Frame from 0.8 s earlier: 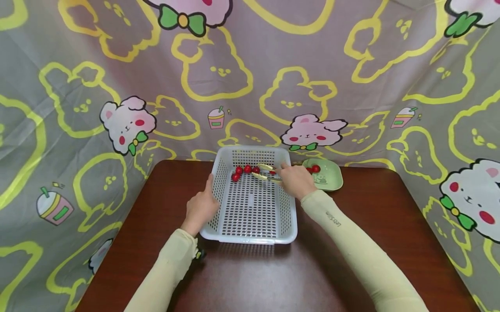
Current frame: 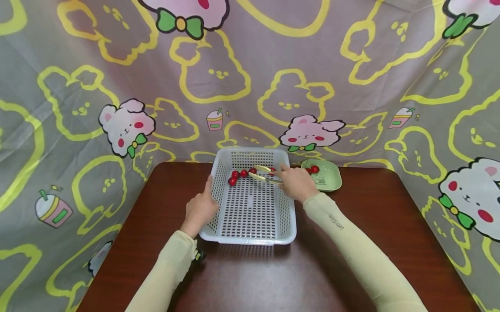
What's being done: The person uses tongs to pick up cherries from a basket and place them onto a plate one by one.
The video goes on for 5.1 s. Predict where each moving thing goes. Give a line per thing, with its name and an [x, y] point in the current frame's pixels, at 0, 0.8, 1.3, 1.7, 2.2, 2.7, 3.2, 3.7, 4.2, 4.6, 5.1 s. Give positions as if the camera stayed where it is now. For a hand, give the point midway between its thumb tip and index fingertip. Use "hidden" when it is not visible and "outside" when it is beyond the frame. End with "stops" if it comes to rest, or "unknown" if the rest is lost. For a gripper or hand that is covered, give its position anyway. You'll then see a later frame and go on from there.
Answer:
yellow-tipped metal tongs: [269, 176] [267, 178] [268, 176] [274, 175] [294, 173] [313, 172] [325, 174] [336, 180] [342, 182] stops
red cherry: [252, 172] [246, 170] [241, 165] [246, 162] [269, 157] [288, 155] [301, 157] [314, 163] [322, 168] stops
right hand: [275, 180] [276, 184] [278, 184] [284, 184] [304, 183] [321, 182] [334, 184] [344, 189] [351, 193] stops

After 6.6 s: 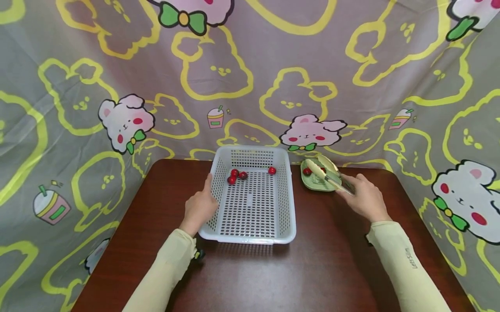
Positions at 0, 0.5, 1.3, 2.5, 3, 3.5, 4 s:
yellow-tipped metal tongs: [330, 177] [309, 175] [271, 180] [261, 177] [261, 177] [260, 175] [260, 169]
dark red cherry: [243, 175] [243, 175] [243, 175] [243, 175] [244, 174] [243, 170] [240, 161]
right hand: [339, 184] [319, 184] [279, 187] [270, 180] [270, 181] [269, 178] [270, 176]

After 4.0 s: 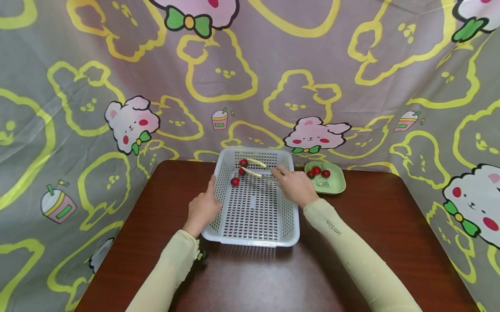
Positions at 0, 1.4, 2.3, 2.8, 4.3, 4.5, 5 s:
yellow-tipped metal tongs: [263, 171] [286, 170] [305, 178] [327, 177] [341, 188] stops
dark red cherry: [244, 163] [262, 147] [281, 156] [305, 154] [322, 172] stops
right hand: [273, 177] [292, 180] [312, 188] [335, 188] [350, 199] stops

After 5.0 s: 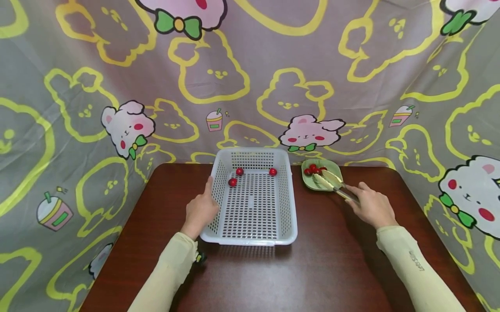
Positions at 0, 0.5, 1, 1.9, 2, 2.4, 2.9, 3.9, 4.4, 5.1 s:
yellow-tipped metal tongs: [337, 185] [337, 185] [334, 183] [300, 174] [296, 175] [275, 179] [255, 185] [253, 185] [251, 183] [250, 180]
red cherry: [233, 182] [233, 182] [233, 182] [233, 182] [233, 182] [233, 182] [233, 182] [233, 182] [232, 179] [227, 172]
right hand: [347, 195] [346, 194] [345, 191] [309, 183] [305, 183] [284, 186] [260, 188] stops

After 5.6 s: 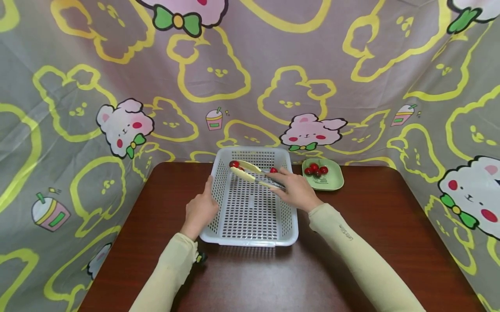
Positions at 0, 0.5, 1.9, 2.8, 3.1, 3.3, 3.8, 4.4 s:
yellow-tipped metal tongs: [259, 177] [262, 176] [280, 178] [297, 179] [306, 177] [317, 176] [341, 184] [346, 186]
red cherry: [234, 164] [237, 162] [256, 164] [271, 162] [281, 159] [291, 157] [320, 167] [328, 172]
right hand: [268, 182] [272, 183] [289, 186] [307, 190] [316, 188] [326, 187] [350, 193] [357, 196]

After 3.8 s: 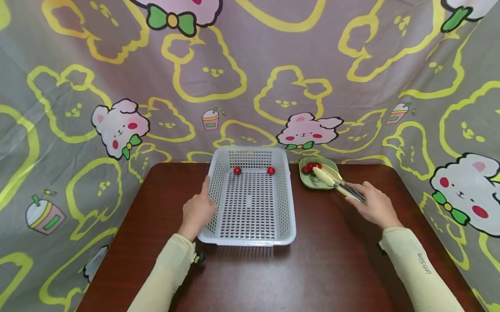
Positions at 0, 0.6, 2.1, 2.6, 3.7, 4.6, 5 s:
yellow-tipped metal tongs: [338, 183] [343, 185] [319, 174] [297, 176] [259, 173] [255, 176] [254, 176]
red cherry: [316, 166] [325, 171] hidden hidden [325, 177] stops
right hand: [346, 192] [354, 195] [328, 186] [307, 184] [266, 178] [260, 180] [260, 179]

